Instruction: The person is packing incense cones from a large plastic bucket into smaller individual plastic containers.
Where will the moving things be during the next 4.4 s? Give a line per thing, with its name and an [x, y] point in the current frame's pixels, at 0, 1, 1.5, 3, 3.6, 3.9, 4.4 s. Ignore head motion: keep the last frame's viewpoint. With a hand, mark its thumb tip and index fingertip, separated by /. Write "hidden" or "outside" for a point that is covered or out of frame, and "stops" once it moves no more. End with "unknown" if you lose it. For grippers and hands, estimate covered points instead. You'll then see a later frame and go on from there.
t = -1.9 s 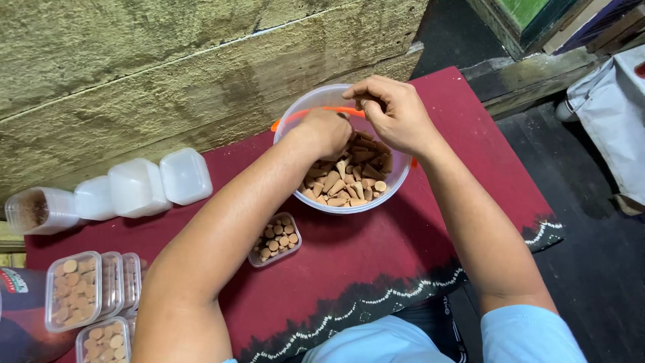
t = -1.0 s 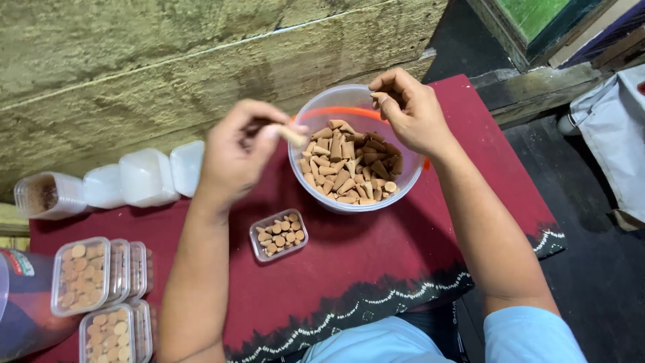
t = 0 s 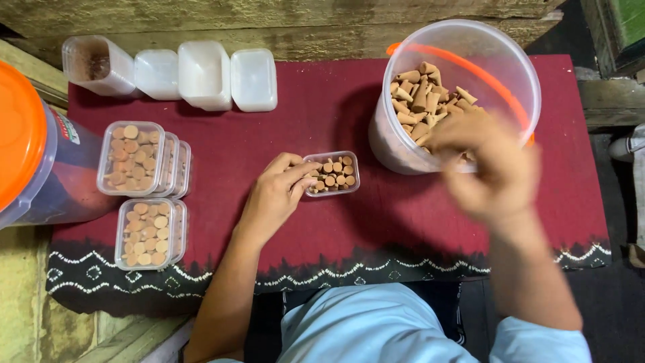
tan incense cone: [422, 96] [312, 170] [315, 173] hidden hidden hidden hidden
left hand: [312, 179]/[315, 166] [312, 187]/[309, 186] [308, 190]/[309, 188] [311, 194]/[317, 177] [308, 189]/[313, 174] [306, 189]/[311, 178] [305, 188]/[309, 178]
right hand: [446, 145]/[435, 145] [318, 175]/[320, 169] [318, 177]/[322, 175] [351, 181]/[353, 184] [341, 174]/[337, 171] [329, 174]/[325, 169] [318, 180]/[324, 172]

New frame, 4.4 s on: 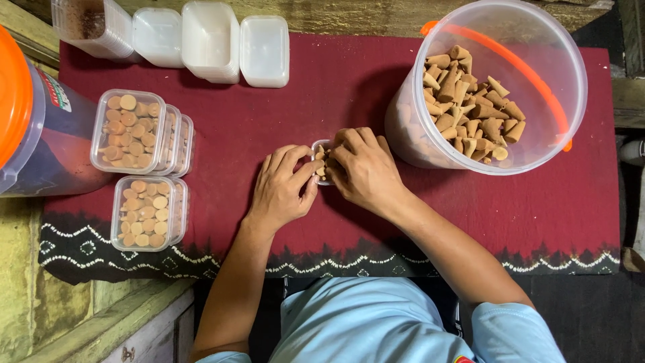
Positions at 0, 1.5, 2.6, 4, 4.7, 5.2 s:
tan incense cone: hidden hidden [451, 54] [475, 81] [343, 155] [328, 163]
left hand: [314, 176]/[320, 166] [414, 134]/[406, 134] [461, 30]/[499, 31] [346, 77]/[353, 86] [320, 168]/[326, 162] [310, 167]/[320, 160]
right hand: [329, 168]/[336, 161] [527, 88]/[515, 77] [456, 83]/[456, 85] [480, 87]/[486, 57] [350, 162]/[354, 156] [332, 172]/[334, 171]

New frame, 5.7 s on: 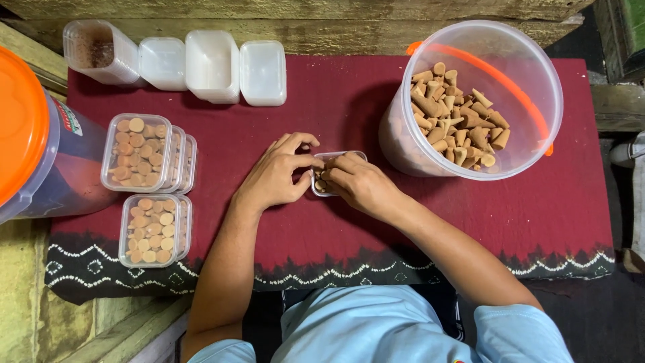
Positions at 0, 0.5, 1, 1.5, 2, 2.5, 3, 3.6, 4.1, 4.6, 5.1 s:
tan incense cone: hidden hidden hidden hidden hidden hidden [412, 102] [403, 184] [336, 168] stops
left hand: [308, 177]/[320, 168] [310, 176]/[322, 165] [310, 177]/[320, 175] [309, 170]/[318, 171] [387, 180]/[384, 185] [427, 53]/[461, 32] [441, 44]/[459, 36] [320, 177]/[332, 170] [323, 179]/[322, 170] [323, 176]/[320, 170] [324, 172]/[320, 165]
right hand: [326, 181]/[330, 181] [327, 178]/[329, 182] [357, 177]/[349, 177] [382, 197]/[374, 197] [497, 110]/[501, 101] [427, 104]/[414, 94] [415, 113]/[431, 121] [410, 192]/[399, 175] [341, 174]/[341, 170] [340, 175]/[345, 175] [342, 169]/[340, 176]

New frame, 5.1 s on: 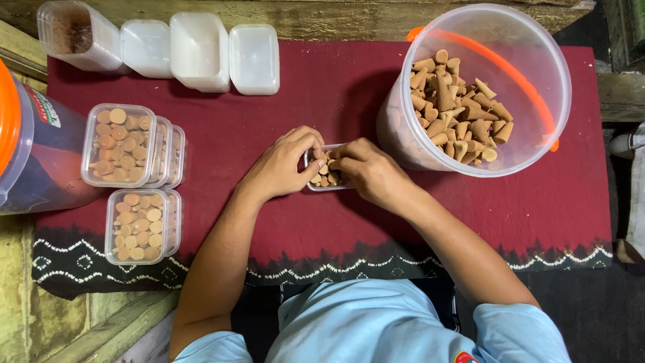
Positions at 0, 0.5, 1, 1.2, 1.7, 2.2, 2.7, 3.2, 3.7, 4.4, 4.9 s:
left hand: [320, 166]/[316, 159] [318, 184]/[325, 174] [327, 194]/[343, 179] [326, 194]/[337, 185] [324, 184]/[338, 165] [310, 163]/[315, 144] [326, 185]/[340, 176] [328, 189]/[338, 184] [291, 144]/[314, 150] [436, 97]/[487, 86] [412, 79]/[450, 84]
right hand: [338, 163]/[337, 170] [350, 193]/[345, 175] [354, 186]/[346, 174] [355, 185]/[345, 173] [354, 185]/[346, 170] [350, 190]/[346, 164] [355, 193]/[352, 172] [355, 190]/[346, 174] [431, 212]/[416, 199] [469, 90]/[472, 88] [514, 47]/[507, 48]

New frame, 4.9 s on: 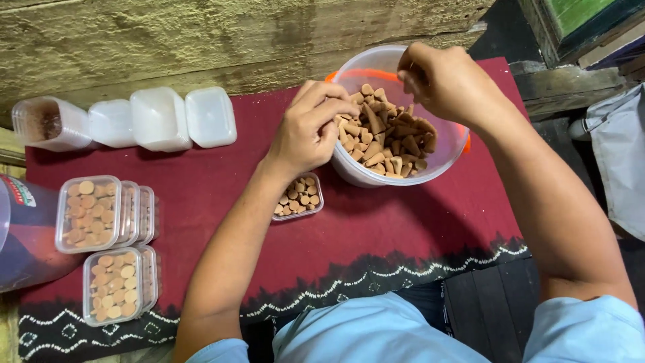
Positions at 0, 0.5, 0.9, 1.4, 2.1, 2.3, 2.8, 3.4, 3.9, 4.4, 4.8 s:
tan incense cone: [406, 83] [307, 208] [303, 207] [303, 209] hidden hidden hidden hidden hidden hidden hidden
left hand: [327, 115]/[355, 114] [277, 187]/[285, 178] [287, 209]/[294, 181] [285, 210]/[295, 183] [261, 208]/[266, 211] [260, 209]/[268, 211] [258, 206]/[268, 208] [269, 211]/[279, 203] [271, 211]/[280, 200] [279, 208]/[287, 199] [281, 207]/[286, 198]
right hand: [410, 75]/[405, 76] [319, 206]/[307, 201] [307, 211]/[305, 209] [308, 208]/[311, 213] [305, 211]/[298, 191] [305, 211]/[297, 195] [304, 219]/[289, 205] [303, 217]/[297, 184] [304, 217]/[299, 190] [303, 216]/[298, 198] [302, 218]/[298, 187]

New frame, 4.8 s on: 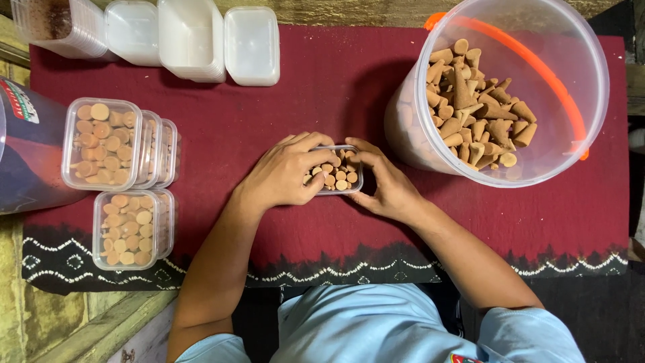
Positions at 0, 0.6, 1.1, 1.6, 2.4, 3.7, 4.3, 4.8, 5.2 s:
tan incense cone: hidden hidden hidden hidden [414, 114] [347, 162] hidden hidden hidden
left hand: [324, 177]/[332, 167] [337, 204]/[339, 211] [515, 138]/[502, 137] [510, 100]/[505, 104] [396, 116]/[406, 103] [338, 162]/[345, 159] [323, 180]/[332, 163] stops
right hand: [344, 192]/[349, 158] [429, 233]/[415, 219] [480, 109]/[489, 95] [479, 111]/[478, 106] [559, 164]/[557, 164] [359, 170]/[354, 158] [344, 167]/[347, 157] [347, 171]/[346, 158] [342, 171]/[348, 167]

